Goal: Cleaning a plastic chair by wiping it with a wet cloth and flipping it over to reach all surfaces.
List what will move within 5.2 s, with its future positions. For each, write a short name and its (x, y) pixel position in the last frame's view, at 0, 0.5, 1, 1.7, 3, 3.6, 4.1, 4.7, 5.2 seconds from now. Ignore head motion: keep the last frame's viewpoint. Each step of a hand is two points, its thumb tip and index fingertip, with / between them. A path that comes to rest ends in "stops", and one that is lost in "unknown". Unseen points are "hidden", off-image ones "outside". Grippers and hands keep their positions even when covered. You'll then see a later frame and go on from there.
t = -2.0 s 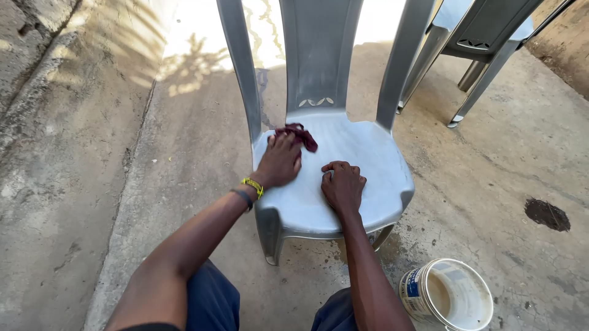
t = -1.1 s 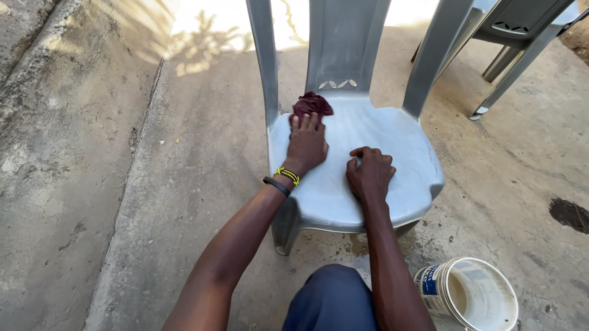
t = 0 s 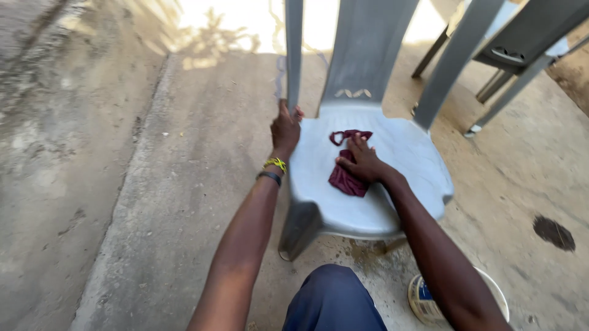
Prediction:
maroon cloth: (350, 170) (320, 141) (396, 157) (297, 133) outside outside (366, 68) (328, 131) outside
left hand: (297, 109)/(293, 107) (301, 125)/(299, 125) (301, 123)/(299, 119) (299, 141)/(296, 135) (303, 132)/(296, 126) (291, 133)/(288, 132) (284, 142)/(277, 133) (291, 146)/(279, 135) (293, 146)/(282, 136)
right hand: (336, 158)/(348, 141) (315, 130)/(320, 115) (403, 144)/(419, 133) (311, 99)/(311, 89) outside outside unknown

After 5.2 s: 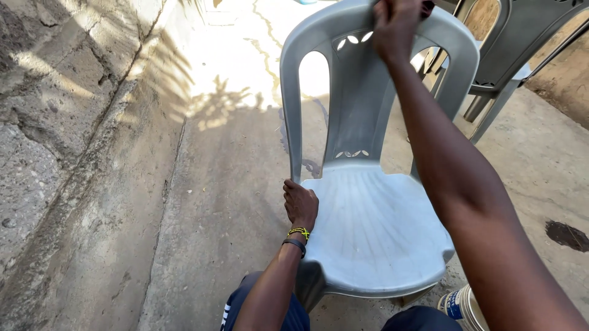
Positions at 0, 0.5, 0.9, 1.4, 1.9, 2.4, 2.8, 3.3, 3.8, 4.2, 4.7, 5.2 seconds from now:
maroon cloth: (423, 8) outside (333, 22) (422, 17) (342, 99) (366, 111) (382, 84) (364, 168) (349, 164) (377, 71) (417, 58) (409, 126)
right hand: (385, 6)/(379, 5) (358, 26)/outside (334, 46)/(331, 25) (416, 44)/(422, 16) (348, 116)/(340, 108) (378, 113)/(365, 107) (393, 96)/(383, 83) (371, 180)/(371, 173) (364, 173)/(354, 158) (392, 84)/(384, 70) (416, 69)/(415, 68) unknown

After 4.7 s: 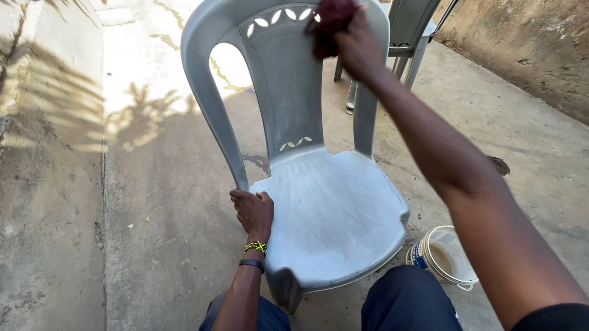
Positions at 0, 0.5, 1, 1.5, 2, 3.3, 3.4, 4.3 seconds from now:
maroon cloth: (331, 23) (342, 97) (350, 153) (359, 73) (341, 162) (353, 171) (338, 196) (283, 261)
grey plastic chair: (302, 153) (300, 155) (300, 152) (300, 151) (300, 153) (302, 169) stops
left hand: (256, 193)/(240, 191) (255, 196)/(235, 190) (254, 196)/(234, 189) (252, 193)/(239, 191) (253, 194)/(234, 188) (248, 193)/(234, 188) (249, 192)/(234, 188) (231, 177)/(240, 182)

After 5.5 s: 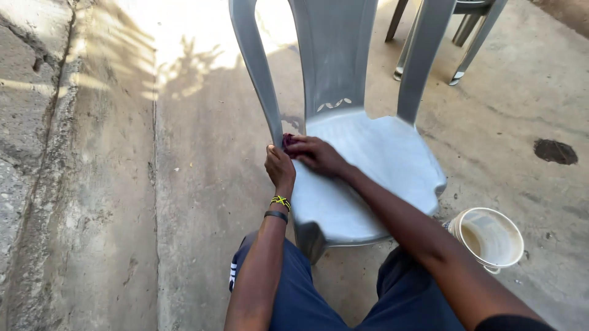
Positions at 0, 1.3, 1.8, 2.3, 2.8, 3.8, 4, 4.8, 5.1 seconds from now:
maroon cloth: (289, 143) outside outside (394, 74) (363, 107) (291, 138) (287, 154) (365, 167) (315, 217)
grey plastic chair: (342, 121) (340, 114) (341, 116) (341, 119) (341, 122) (342, 128) (340, 135) stops
left hand: (277, 149)/(278, 149) (288, 155)/(279, 149) (290, 154)/(280, 148) (289, 155)/(279, 148) (283, 151)/(278, 147) (267, 144)/(277, 146) stops
right hand: (299, 158)/(289, 145) outside outside (398, 80)/(395, 78) (345, 128)/(348, 104) (292, 153)/(284, 129) (291, 180)/(281, 157) (372, 186)/(362, 166) (335, 226)/(314, 210)

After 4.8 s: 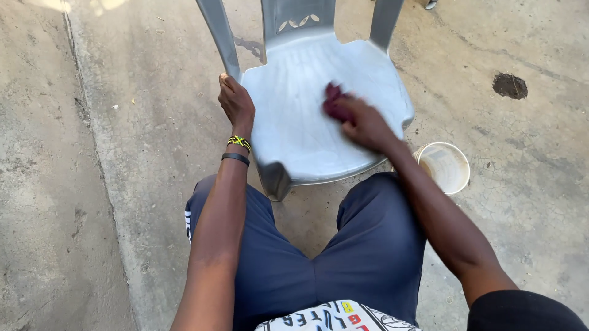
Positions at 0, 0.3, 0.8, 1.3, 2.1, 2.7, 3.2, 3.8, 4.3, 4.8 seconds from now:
maroon cloth: (336, 105) (281, 162) (322, 119) (286, 128) (300, 153) (404, 91) (374, 111) (293, 151) (383, 91) (290, 78)
right hand: (343, 125)/(333, 103) (303, 172)/(281, 154) (332, 140)/(319, 119) (293, 146)/(282, 128) (315, 167)/(297, 160) (397, 87)/(396, 89) (404, 90)/(417, 83) (277, 156)/(296, 118) (375, 93)/(388, 72) (292, 86)/(284, 64)

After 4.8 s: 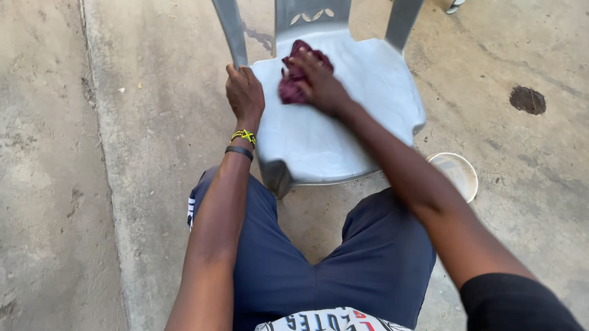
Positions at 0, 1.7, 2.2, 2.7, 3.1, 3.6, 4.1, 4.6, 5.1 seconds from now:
maroon cloth: (299, 74) (392, 10) outside (407, 12) (378, 55) (360, 146) (442, 76) (403, 64) (425, 56)
grey plastic chair: (322, 64) (324, 53) (324, 48) (321, 42) (323, 49) (330, 40) (303, 19) (347, 58) (343, 47)
left hand: (242, 66)/(242, 69) (245, 66)/(245, 70) (248, 68)/(248, 71) (247, 65)/(244, 67) (246, 52)/(245, 60) outside (413, 45)/(400, 35) outside outside/(217, 3)
right hand: (300, 82)/(295, 58) (402, 13)/(391, 8) outside unknown

